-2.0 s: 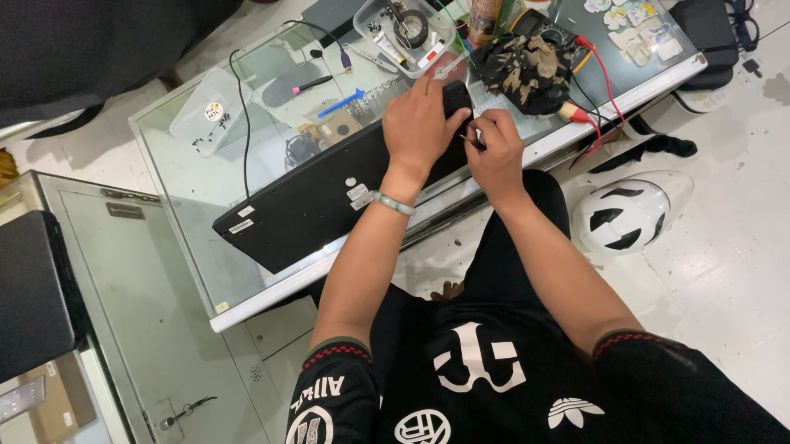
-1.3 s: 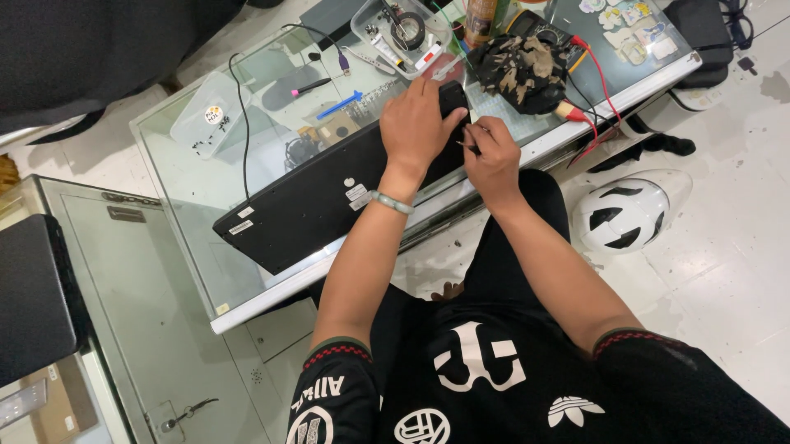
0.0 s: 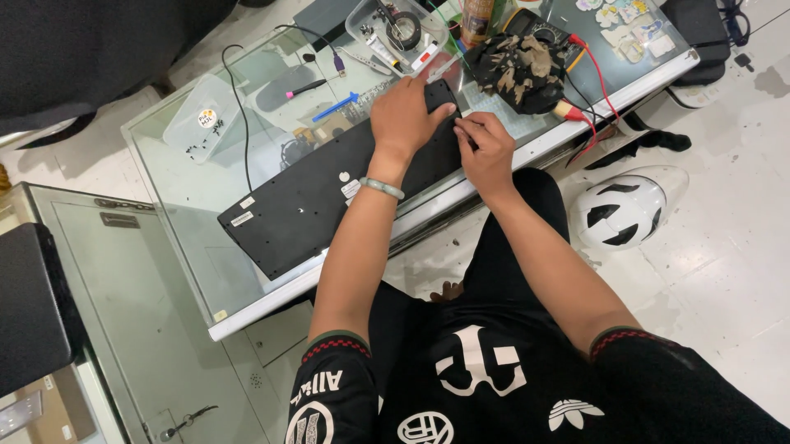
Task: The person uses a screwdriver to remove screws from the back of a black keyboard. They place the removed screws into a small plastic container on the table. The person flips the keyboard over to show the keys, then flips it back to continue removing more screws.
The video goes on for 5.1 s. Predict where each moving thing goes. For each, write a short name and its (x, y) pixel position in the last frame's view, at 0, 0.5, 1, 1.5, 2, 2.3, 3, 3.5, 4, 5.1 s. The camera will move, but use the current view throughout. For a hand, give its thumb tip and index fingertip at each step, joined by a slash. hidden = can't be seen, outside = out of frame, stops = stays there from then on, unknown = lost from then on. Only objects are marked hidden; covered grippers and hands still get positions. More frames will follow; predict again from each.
black screwdriver with yellow cap: (470, 139) (472, 137) (502, 121) (491, 116) (486, 112) (484, 111) (483, 114) (483, 117) (486, 128) (482, 143)
left hand: (452, 104)/(426, 72) (452, 105)/(425, 75) (455, 107)/(422, 82) (456, 107)/(424, 90) (458, 105)/(425, 92) (457, 106)/(424, 91) (457, 106)/(425, 86) (457, 107)/(425, 90) (459, 106)/(426, 89) (462, 114)/(434, 89)
right hand: (458, 125)/(456, 120) (459, 125)/(459, 120) (499, 126)/(492, 97) (492, 119)/(491, 112) (492, 112)/(494, 114) (491, 111)/(492, 113) (496, 117)/(493, 116) (495, 120)/(491, 119) (474, 125)/(498, 139) (480, 141)/(491, 151)

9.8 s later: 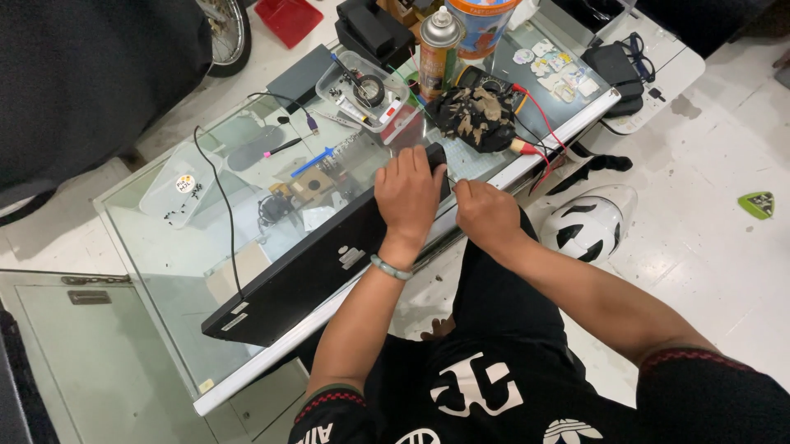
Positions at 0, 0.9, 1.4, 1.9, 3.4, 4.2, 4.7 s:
black screwdriver with yellow cap: (458, 189) (458, 185) (468, 201) (464, 187) (471, 192) (473, 171) (465, 163)
left hand: (444, 169)/(417, 152) (446, 165)/(416, 147) (445, 165)/(416, 147) (445, 165)/(416, 149) (451, 168)/(427, 152) (432, 162)/(406, 147) (394, 135)/(381, 155)
right hand: (459, 189)/(465, 190) (467, 187)/(468, 195) (453, 181)/(451, 192) (459, 185)/(464, 191) (468, 182)/(469, 194) (454, 169)/(468, 176) (442, 172)/(459, 168)

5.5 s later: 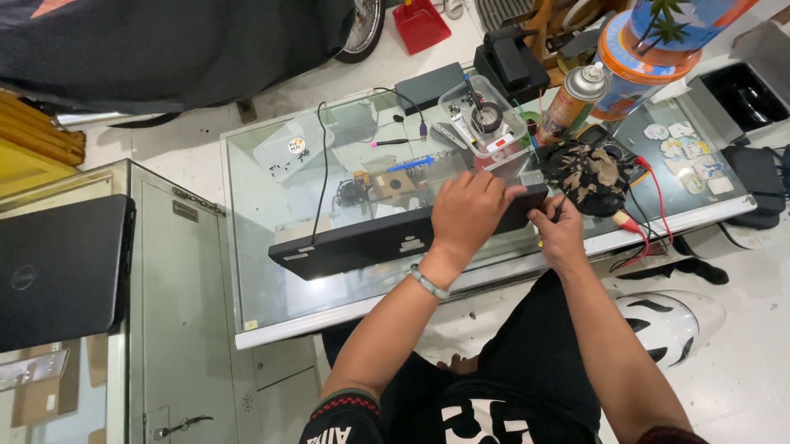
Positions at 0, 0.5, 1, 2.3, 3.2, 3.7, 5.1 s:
black keyboard: (410, 236) (417, 240) (419, 216) (415, 200) (409, 199) (412, 207) (417, 214)
black screwdriver with yellow cap: (552, 221) (569, 224) (560, 204) (580, 167) (551, 173) (546, 174) (556, 189)
left hand: (519, 191)/(493, 194) (337, 281)/(251, 266) (317, 240)/(286, 232) (299, 239)/(268, 241) (299, 208)/(286, 204) (309, 209)/(293, 206) (311, 241)/(291, 212)
right hand: (529, 208)/(551, 218) (532, 229)/(563, 236) (532, 199)/(553, 210) (541, 156)/(568, 176) (530, 159)/(544, 168) (526, 179)/(538, 180) (536, 182)/(543, 196)

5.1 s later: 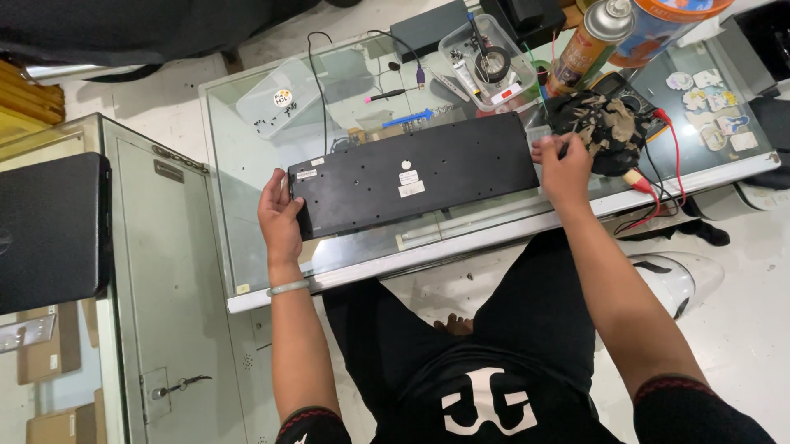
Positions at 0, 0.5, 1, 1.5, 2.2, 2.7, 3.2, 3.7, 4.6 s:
black screwdriver with yellow cap: (564, 147) (565, 145) (567, 124) (547, 123) (551, 124) stops
left hand: (302, 205)/(278, 174) (294, 209)/(278, 180) (295, 206)/(284, 179) (291, 202)/(288, 182) (426, 209)/(428, 215) (434, 207)/(430, 207) (276, 133)/(283, 136) (279, 113)/(282, 110) (264, 128)/(273, 122)
right hand: (543, 139)/(549, 154) (563, 140)/(572, 138) (548, 124)/(562, 109) (542, 117)/(537, 99) (542, 118)/(532, 114) (547, 117)/(539, 111) (552, 113)/(544, 107) (544, 115)/(541, 109) (546, 117)/(539, 113)

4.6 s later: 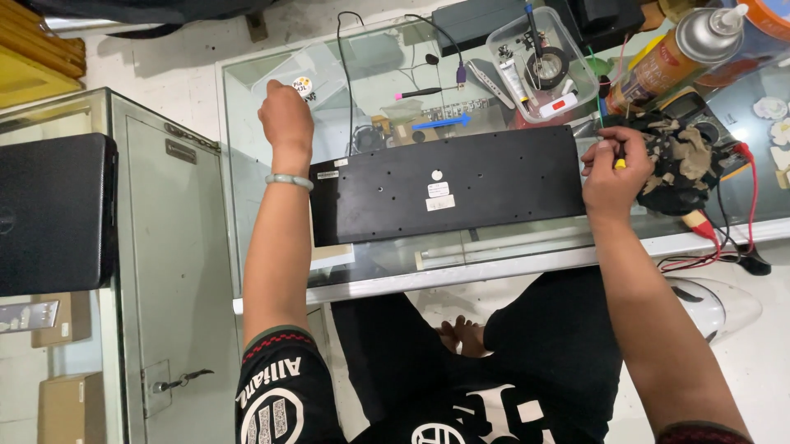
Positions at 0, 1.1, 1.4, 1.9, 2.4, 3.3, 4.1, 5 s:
black screwdriver with yellow cap: (614, 144) (409, 168) (408, 163) (414, 157) (413, 157) (413, 156) (408, 158) (383, 166)
left hand: (284, 115)/(294, 109) (370, 164)/(374, 167) (378, 175)/(379, 178) (376, 191)/(376, 188) (377, 192)/(377, 190) (377, 189)/(375, 188) (358, 170)/(362, 155) (371, 183)/(345, 157)
right hand: (606, 143)/(599, 136) (399, 194)/(394, 173) (399, 185)/(395, 170) (403, 168)/(395, 167) (399, 167)/(396, 171) (399, 167)/(397, 171) (402, 169)/(391, 156) (375, 161)/(376, 174)

